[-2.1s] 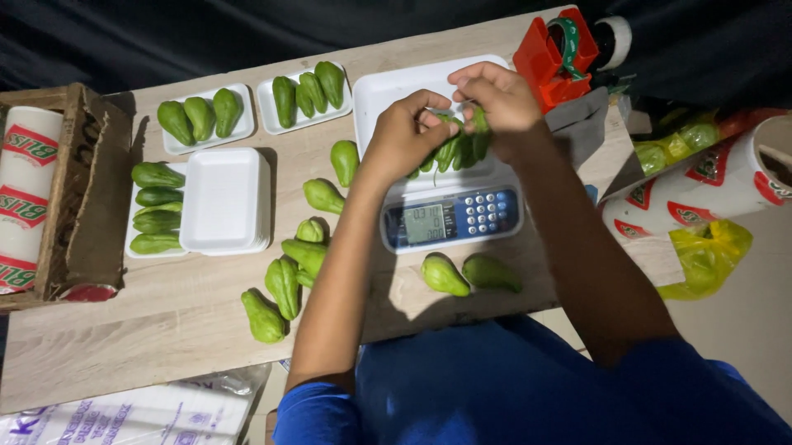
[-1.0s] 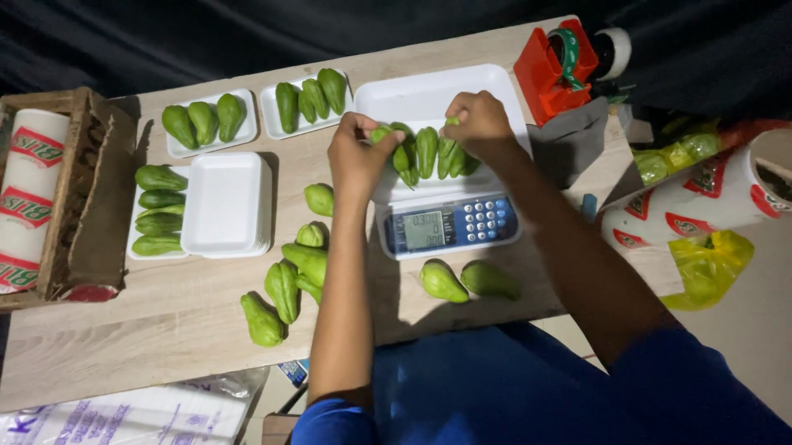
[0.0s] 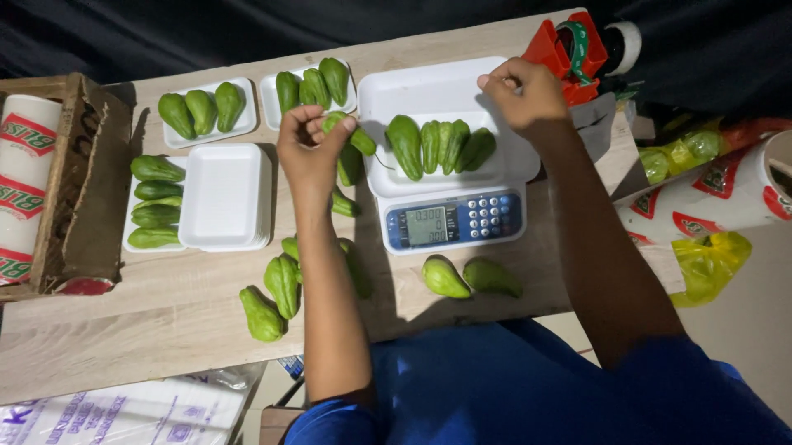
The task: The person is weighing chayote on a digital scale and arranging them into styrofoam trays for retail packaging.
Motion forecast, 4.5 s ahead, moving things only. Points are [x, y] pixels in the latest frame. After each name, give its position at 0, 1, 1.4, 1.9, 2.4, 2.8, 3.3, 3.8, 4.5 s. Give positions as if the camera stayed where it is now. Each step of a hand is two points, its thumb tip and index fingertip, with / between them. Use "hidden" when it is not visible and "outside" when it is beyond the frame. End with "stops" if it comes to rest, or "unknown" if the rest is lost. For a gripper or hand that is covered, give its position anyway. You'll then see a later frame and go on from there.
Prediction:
white foam tray filled with chayotes: [438, 148] [438, 148] [438, 148] [438, 148] [438, 148] [438, 148] [450, 123] [449, 44] [413, 11]
small chayote with long stem: [350, 132] [340, 136] [348, 137] [329, 140] [356, 150] hidden hidden hidden hidden
left hand: [350, 121]/[322, 111] [325, 121]/[305, 113] [335, 120]/[315, 112] [311, 117]/[295, 108] [378, 149]/[376, 149] [390, 162]/[386, 165] [399, 142]/[384, 158] [399, 104]/[383, 127] [379, 40]/[371, 60]
right hand: [482, 79]/[491, 95] [480, 144]/[480, 132] [478, 149]/[477, 132] [507, 123]/[510, 111] [510, 135]/[508, 137] [495, 154]/[493, 148] [484, 127]/[498, 135] [480, 89]/[496, 100] [441, 18]/[460, 35]

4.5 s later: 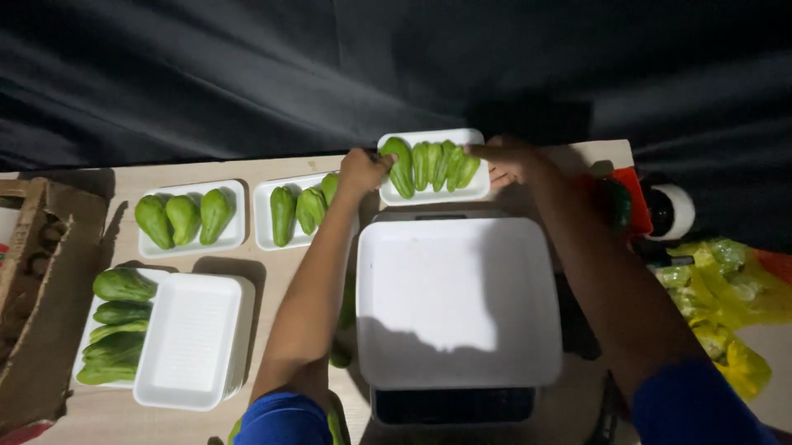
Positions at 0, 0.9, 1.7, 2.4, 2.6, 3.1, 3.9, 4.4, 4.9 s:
small chayote with long stem: hidden hidden hidden [113, 394] [189, 412] [332, 334] [372, 388] [364, 413] [359, 434]
empty white foam tray: [188, 339] [188, 339] [201, 318] [189, 318] [321, 349] [443, 281] stops
left hand: [392, 159]/[381, 175] [387, 176]/[377, 190] [166, 350]/[127, 361] [141, 378]/[134, 374] [227, 401]/[224, 386] [335, 350]/[322, 311] [389, 386]/[367, 357] outside outside
right hand: [463, 144]/[482, 151] [460, 156]/[470, 161] [486, 330]/[482, 305] [444, 420]/[438, 390] [450, 405]/[452, 359] [519, 333]/[525, 306] [389, 420]/[387, 376] [374, 429]/[379, 400] outside/[384, 441]

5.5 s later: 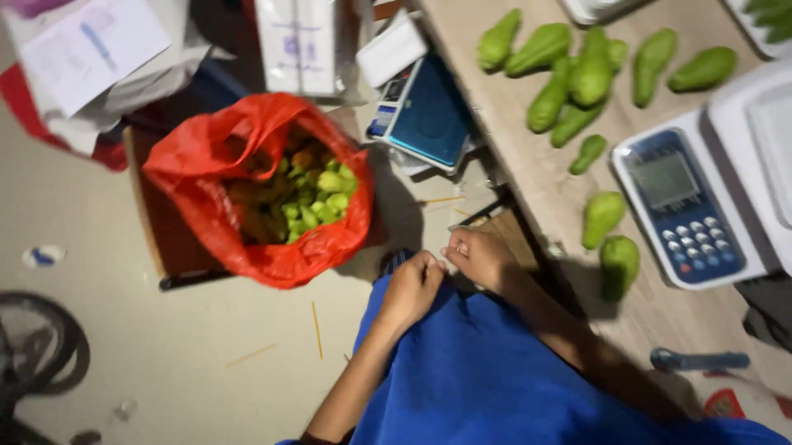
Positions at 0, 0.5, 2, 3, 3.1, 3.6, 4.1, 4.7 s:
bunch of three chayotes: hidden hidden [327, 204] [338, 216] [335, 212] [326, 206] [332, 209] [342, 238]
left hand: [440, 265]/[438, 275] [273, 214]/[280, 211] [308, 202]/[320, 198] [321, 213]/[323, 214] [319, 213]/[322, 209] [303, 211]/[299, 213] [293, 203]/[295, 202] [331, 259]/[329, 231]
right hand: [447, 252]/[453, 250] [346, 261]/[330, 227] [317, 217]/[326, 194] [325, 206]/[325, 193] [322, 204]/[322, 187] [330, 193]/[315, 182] [332, 191]/[317, 183] [349, 225]/[341, 218]

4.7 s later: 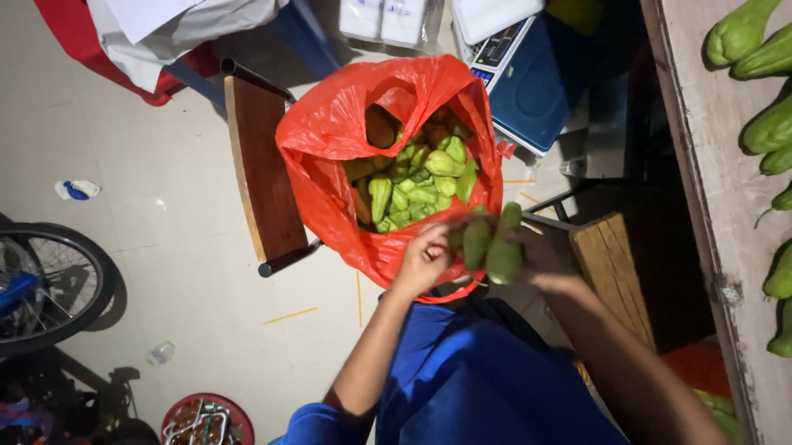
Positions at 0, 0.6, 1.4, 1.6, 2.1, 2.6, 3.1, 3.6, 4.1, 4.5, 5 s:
bunch of three chayotes: [489, 244] [516, 253] [691, 283] [719, 301] [765, 277] [695, 256] [585, 228] [590, 276] [578, 274] [545, 262] [565, 279]
pear-shaped green chayote: hidden hidden [703, 6] outside outside [711, 29] stops
left hand: [450, 255]/[452, 224] [388, 203]/[379, 201] [664, 32]/[660, 33] [684, 15]/[676, 12] [681, 30]/[671, 20] [589, 138]/[585, 156] [399, 239]/[394, 243] [421, 180]/[428, 191] [404, 191]/[402, 206] [355, 174]/[367, 169] [379, 167]/[381, 171]
right hand: [503, 232]/[485, 219] [531, 234]/[500, 223] [743, 302]/[690, 237] [771, 317]/[726, 248] outside/[773, 219] [756, 268]/[704, 202] [633, 221]/[579, 169] [632, 285]/[585, 233] [617, 280]/[570, 231] [586, 267]/[533, 215] [606, 286]/[552, 229]

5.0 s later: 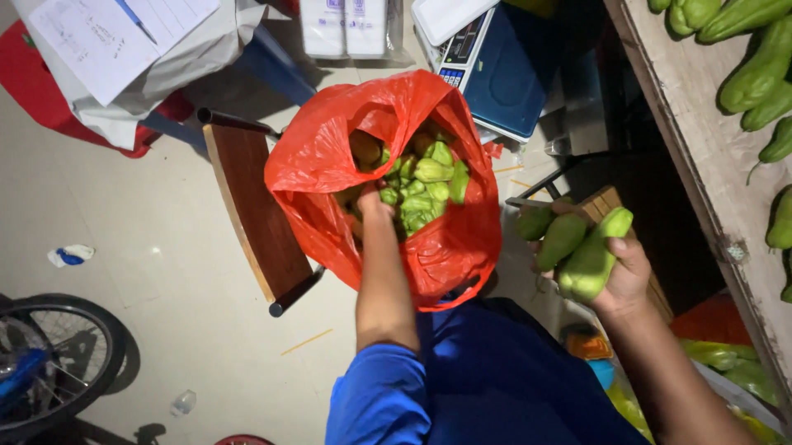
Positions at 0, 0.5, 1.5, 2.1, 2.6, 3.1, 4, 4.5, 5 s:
bunch of three chayotes: [574, 245] [559, 237] [579, 231] [592, 229] [588, 228] [563, 250] [542, 257] [545, 251] [499, 217]
left hand: [370, 172]/[372, 177] [361, 194]/[357, 197] [397, 168]/[386, 181] [386, 168]/[388, 174] [396, 162]/[399, 157] [403, 190]/[402, 185] [409, 185]/[401, 184] [410, 188]/[398, 188] [397, 183]/[387, 183]
right hand: [615, 244]/[552, 200] [600, 231]/[542, 189] [620, 230]/[557, 187] [631, 215]/[579, 189] [604, 219]/[571, 218] [600, 251]/[553, 209] [579, 259]/[530, 216] [579, 253]/[529, 209] [515, 205]/[488, 185]

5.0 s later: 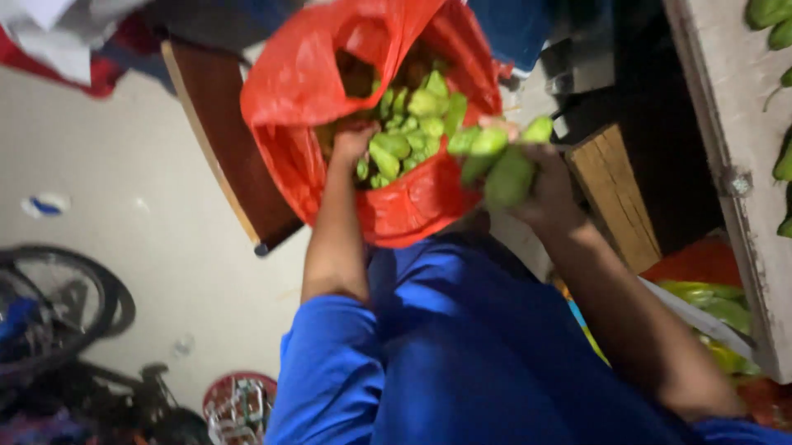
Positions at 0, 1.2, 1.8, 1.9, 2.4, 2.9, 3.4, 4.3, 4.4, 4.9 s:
bunch of three chayotes: [499, 158] [466, 178] [467, 179] [469, 179] [562, 188] [734, 233] outside outside outside outside
bunch of four chayotes: hidden [387, 145] [388, 148] [388, 150] [420, 182] [610, 187] [742, 138] outside outside [751, 77]
left hand: [386, 124]/[374, 124] [416, 85]/[396, 90] [396, 132]/[385, 132] [386, 129]/[377, 129] [407, 160]/[399, 153] [613, 163]/[606, 147] [750, 114]/[748, 97] outside outside [752, 49]/[761, 27]
right hand: [518, 143]/[488, 121] [481, 164]/[447, 145] [479, 163]/[450, 140] [483, 164]/[453, 140] [601, 176]/[554, 143] [788, 235]/[745, 187] outside outside outside outside

